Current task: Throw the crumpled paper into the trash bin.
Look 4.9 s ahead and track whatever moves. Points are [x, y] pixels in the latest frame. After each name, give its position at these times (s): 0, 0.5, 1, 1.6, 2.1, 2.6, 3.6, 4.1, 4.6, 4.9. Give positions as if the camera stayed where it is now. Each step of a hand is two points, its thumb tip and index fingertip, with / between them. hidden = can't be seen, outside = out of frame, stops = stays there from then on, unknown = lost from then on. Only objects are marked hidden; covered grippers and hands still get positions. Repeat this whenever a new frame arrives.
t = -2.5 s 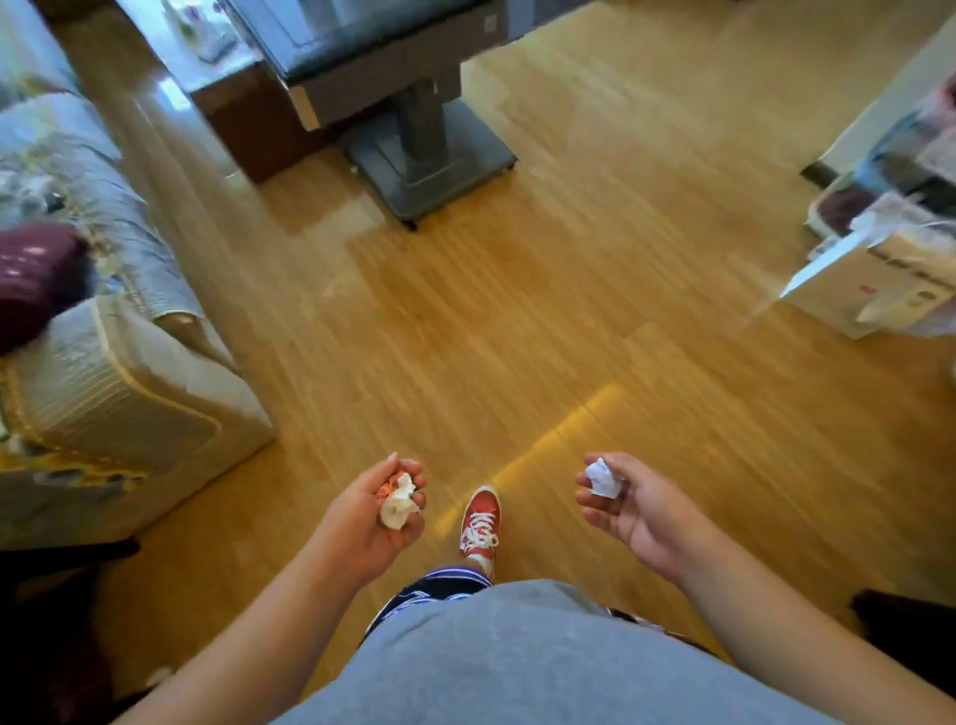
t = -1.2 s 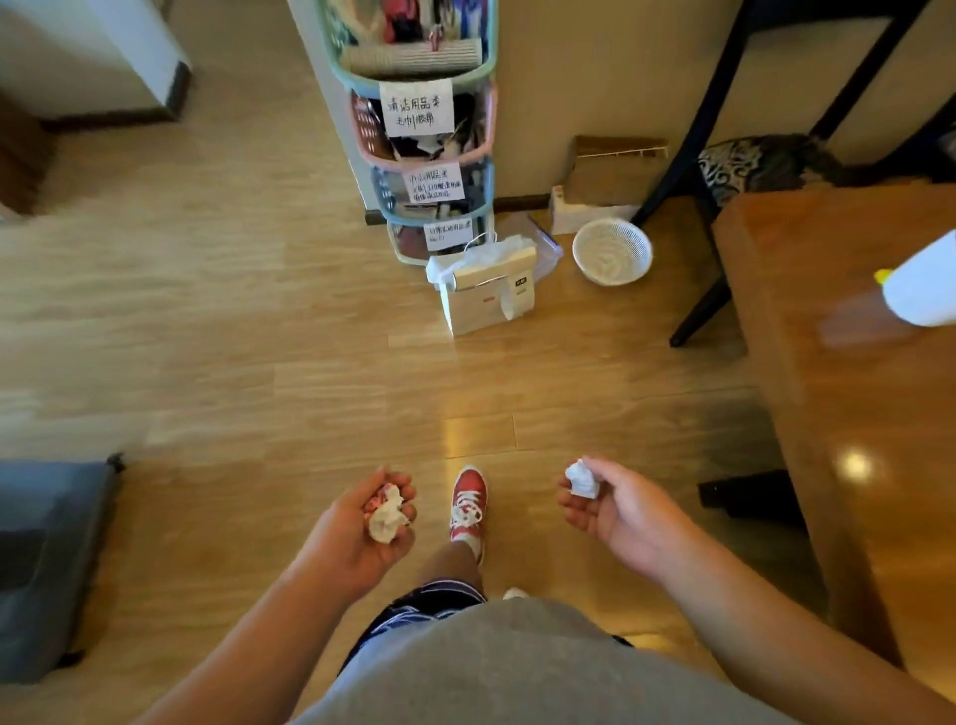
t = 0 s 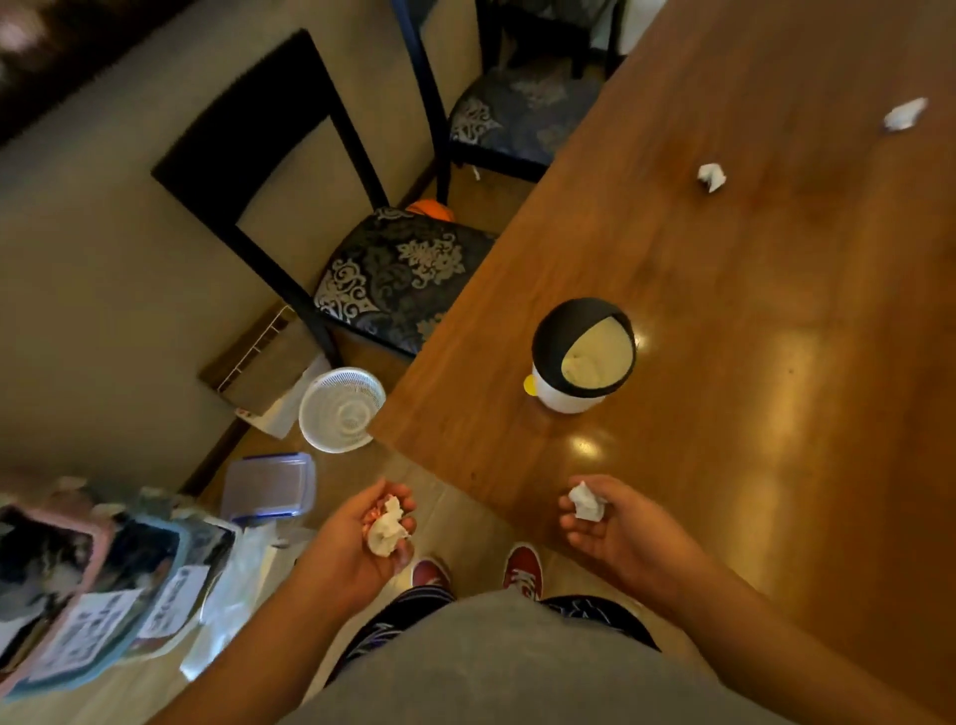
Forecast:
crumpled white and red paper: [387, 528] [456, 363] [495, 338] hidden hidden hidden hidden hidden hidden hidden
crumpled white paper: [587, 502] [819, 364] hidden hidden hidden hidden hidden hidden hidden hidden
left hand: [391, 480]/[409, 491] [481, 331]/[491, 349] [524, 306]/[531, 330] [616, 385]/[637, 358] [583, 385]/[589, 371] [459, 540]/[457, 541] outside outside outside outside
right hand: [583, 484]/[564, 485] [840, 347]/[838, 335] [652, 431]/[696, 425] [636, 527]/[641, 517] [610, 537]/[613, 529] [550, 634]/[542, 641] outside outside outside outside

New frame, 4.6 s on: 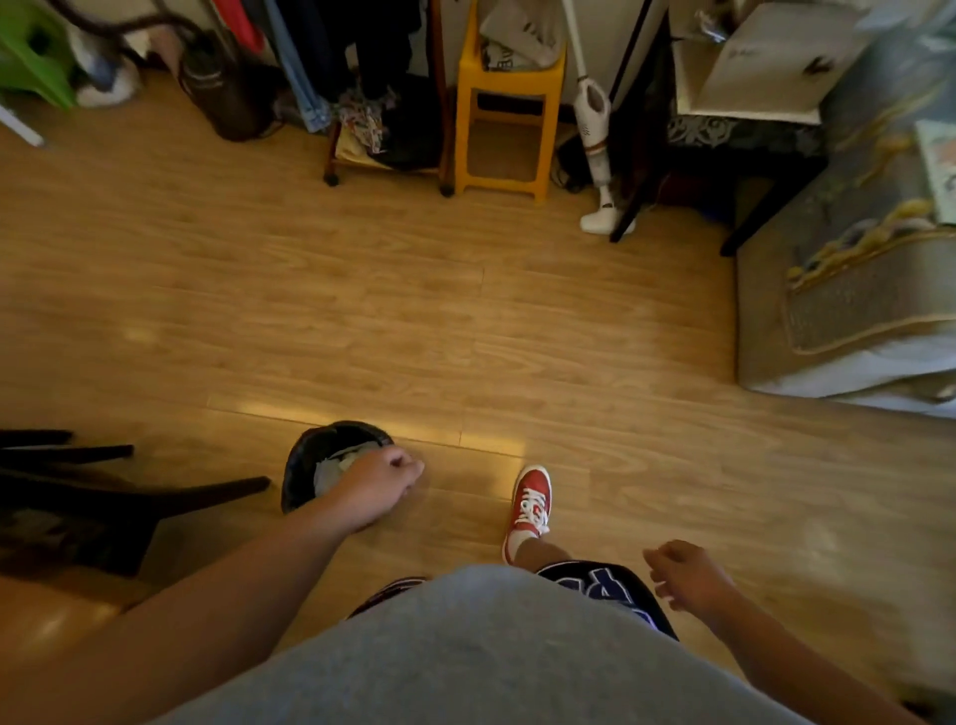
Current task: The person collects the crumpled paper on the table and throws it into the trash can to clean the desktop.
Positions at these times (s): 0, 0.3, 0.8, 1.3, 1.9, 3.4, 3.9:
left hand: [422, 461]/[419, 480] [418, 420]/[406, 439] [321, 360]/[323, 376] [282, 174]/[288, 190] [206, 219]/[215, 226] outside outside
right hand: [644, 557]/[651, 574] [629, 416]/[640, 433] [472, 229]/[487, 241] [463, 145]/[475, 145] [251, 75]/[265, 77] outside outside

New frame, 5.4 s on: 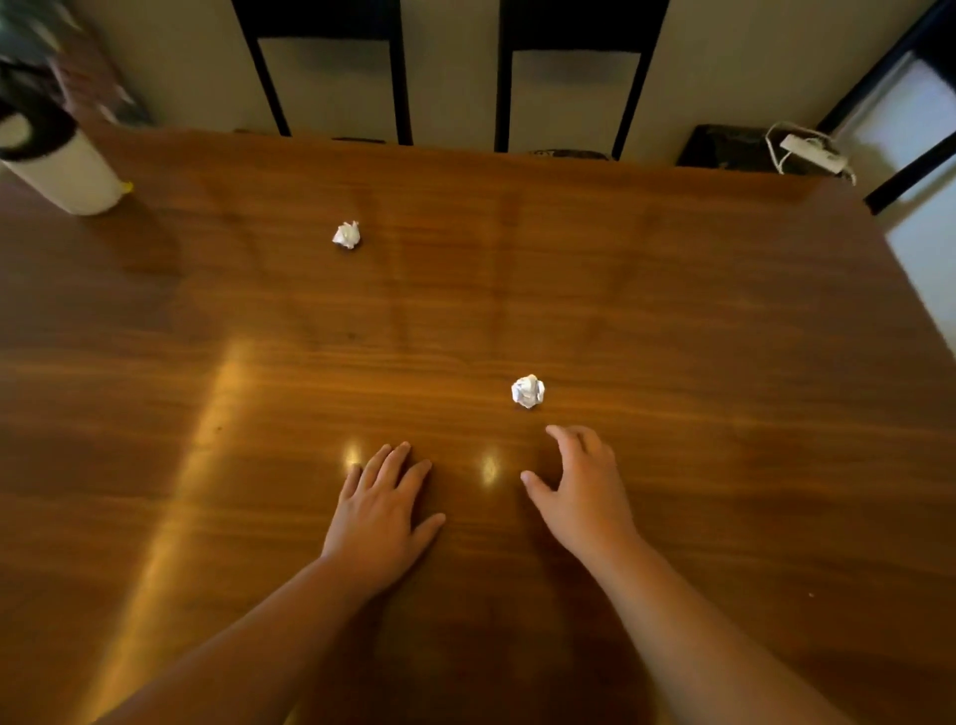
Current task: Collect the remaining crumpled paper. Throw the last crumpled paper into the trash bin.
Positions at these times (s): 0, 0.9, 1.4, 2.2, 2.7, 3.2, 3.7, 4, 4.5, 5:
crumpled white paper: [347, 235] [347, 235] [356, 239] [309, 475] outside hidden hidden hidden hidden hidden
crumpled white paper: [527, 392] [514, 357] [514, 360] [519, 462] outside outside outside outside outside outside
left hand: [444, 509]/[428, 450] [376, 289]/[357, 267] [365, 249]/[349, 233] [337, 460]/[330, 443] outside outside unknown
right hand: [522, 468]/[547, 420] [496, 357]/[509, 333] [497, 357]/[507, 337] [499, 451]/[497, 444] outside outside unknown

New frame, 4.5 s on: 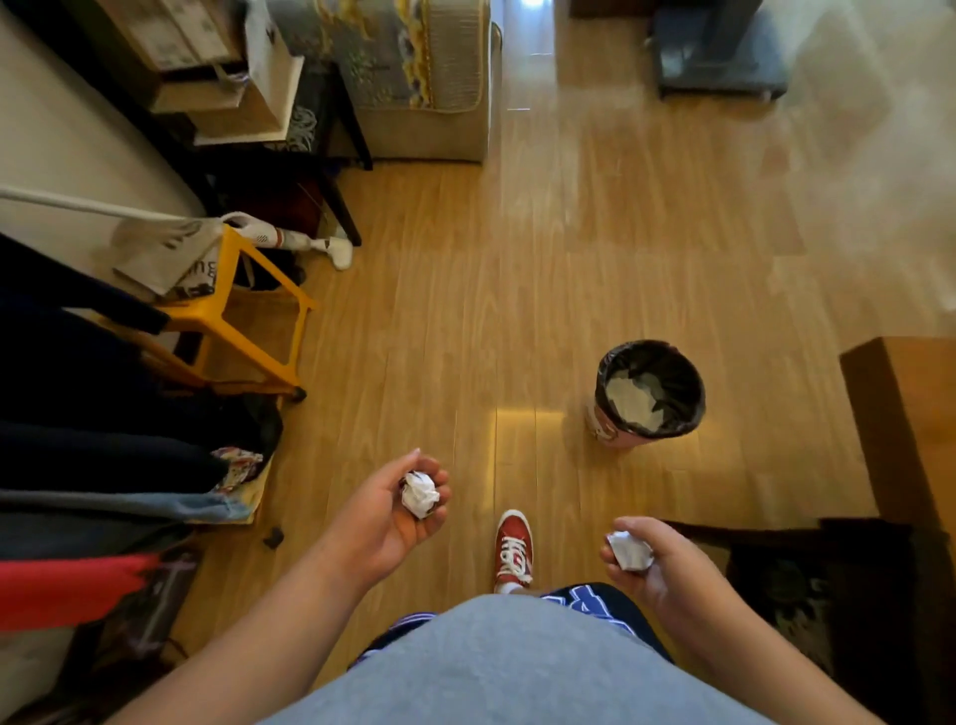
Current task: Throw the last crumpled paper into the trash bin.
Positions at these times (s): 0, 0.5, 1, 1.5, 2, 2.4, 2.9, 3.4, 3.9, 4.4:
crumpled white paper: [420, 493] [360, 345] [431, 141] [562, 39] outside outside outside outside outside outside
crumpled white paper: [630, 550] [533, 291] [594, 213] [674, 147] [715, 43] [787, 60] [882, 134] outside outside outside
left hand: [422, 454]/[436, 470] [362, 336]/[375, 343] [439, 149]/[444, 152] [562, 57]/[568, 58] [596, 11]/[601, 12] outside outside outside outside outside
right hand: [616, 524]/[608, 526] [523, 273]/[516, 281] [587, 196]/[582, 206] [670, 136]/[666, 140] [716, 34]/[714, 36] [791, 57]/[790, 53] [891, 132]/[889, 133] outside outside outside

